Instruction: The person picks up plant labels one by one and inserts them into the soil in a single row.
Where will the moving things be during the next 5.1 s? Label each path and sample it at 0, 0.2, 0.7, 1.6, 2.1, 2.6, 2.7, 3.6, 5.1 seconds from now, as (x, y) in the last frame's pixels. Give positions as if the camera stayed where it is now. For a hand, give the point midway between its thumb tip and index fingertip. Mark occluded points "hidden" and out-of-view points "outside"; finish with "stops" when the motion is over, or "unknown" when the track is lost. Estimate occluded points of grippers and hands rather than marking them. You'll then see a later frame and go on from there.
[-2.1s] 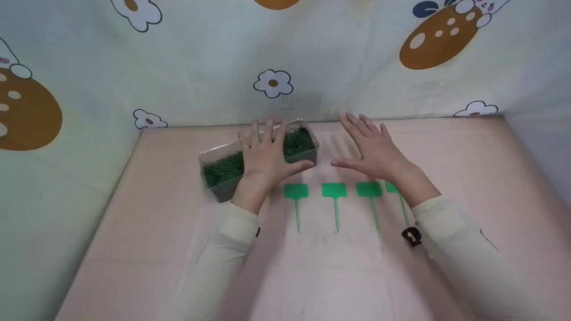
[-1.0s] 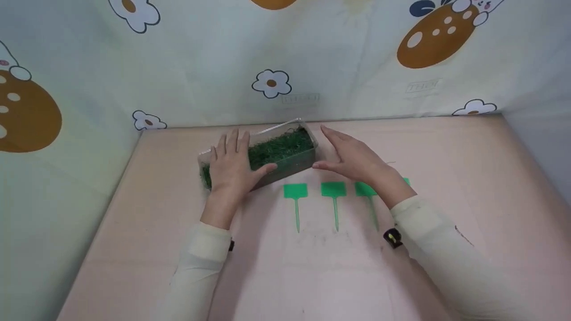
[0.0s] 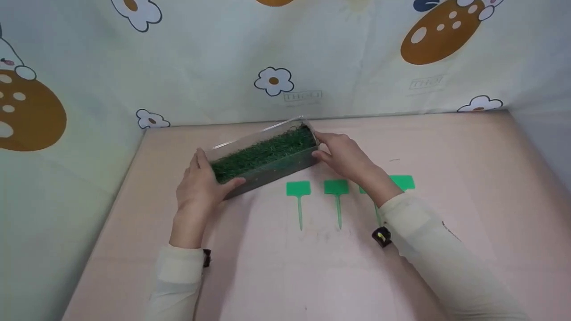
clear planter with green grass: (262, 157) (262, 157) (263, 158) (297, 152) (318, 149) (331, 146) stops
left hand: (218, 166) (214, 170) (212, 173) (244, 158) (264, 150) (278, 147) (278, 147) (275, 144) (272, 145)
right hand: (308, 145) (309, 145) (315, 146) (353, 149) (376, 150) (390, 152) (390, 152) (380, 144) (308, 185)

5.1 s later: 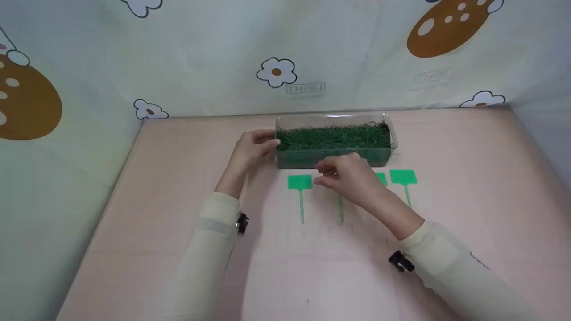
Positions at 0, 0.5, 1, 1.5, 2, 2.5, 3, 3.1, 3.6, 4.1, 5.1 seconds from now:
right hand: (311, 179) (305, 185) (298, 191) (295, 197) (294, 201) (297, 208) (300, 210) (301, 210) (301, 210) (298, 207) (301, 200)

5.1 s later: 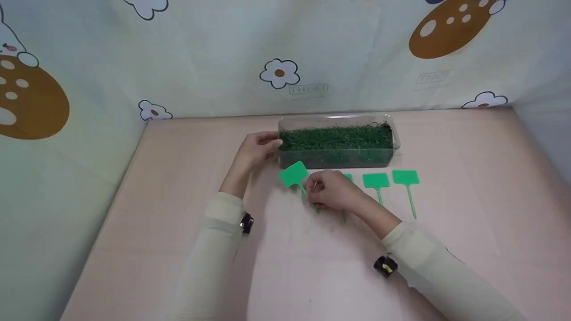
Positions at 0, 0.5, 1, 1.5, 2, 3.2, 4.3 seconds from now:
green plant label: (299, 183) (300, 176) (297, 169) (296, 160) (295, 149) (295, 122) (291, 122)
right hand: (304, 200) (303, 194) (299, 185) (297, 176) (296, 164) (291, 138) (285, 130)

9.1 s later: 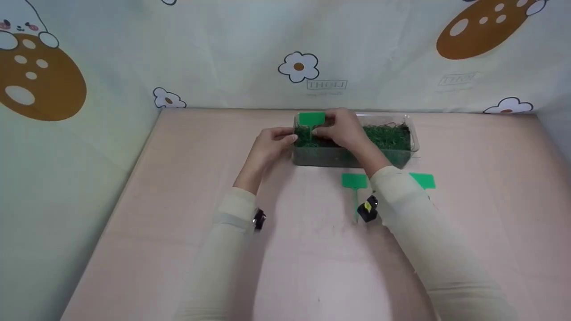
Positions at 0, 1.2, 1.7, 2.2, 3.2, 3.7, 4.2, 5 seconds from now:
right hand: (310, 129) (328, 128) (332, 129) (334, 129) (338, 129) (338, 129) (338, 132) (341, 138)

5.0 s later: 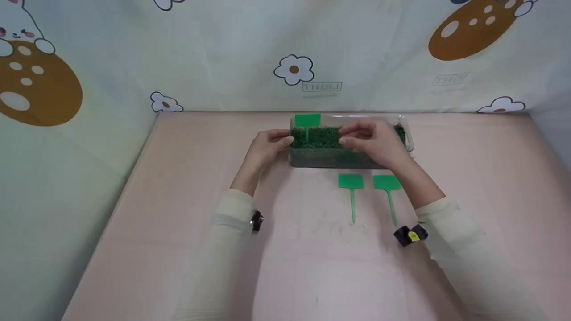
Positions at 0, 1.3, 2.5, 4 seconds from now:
right hand: (336, 139) (342, 151) (343, 166) (348, 178)

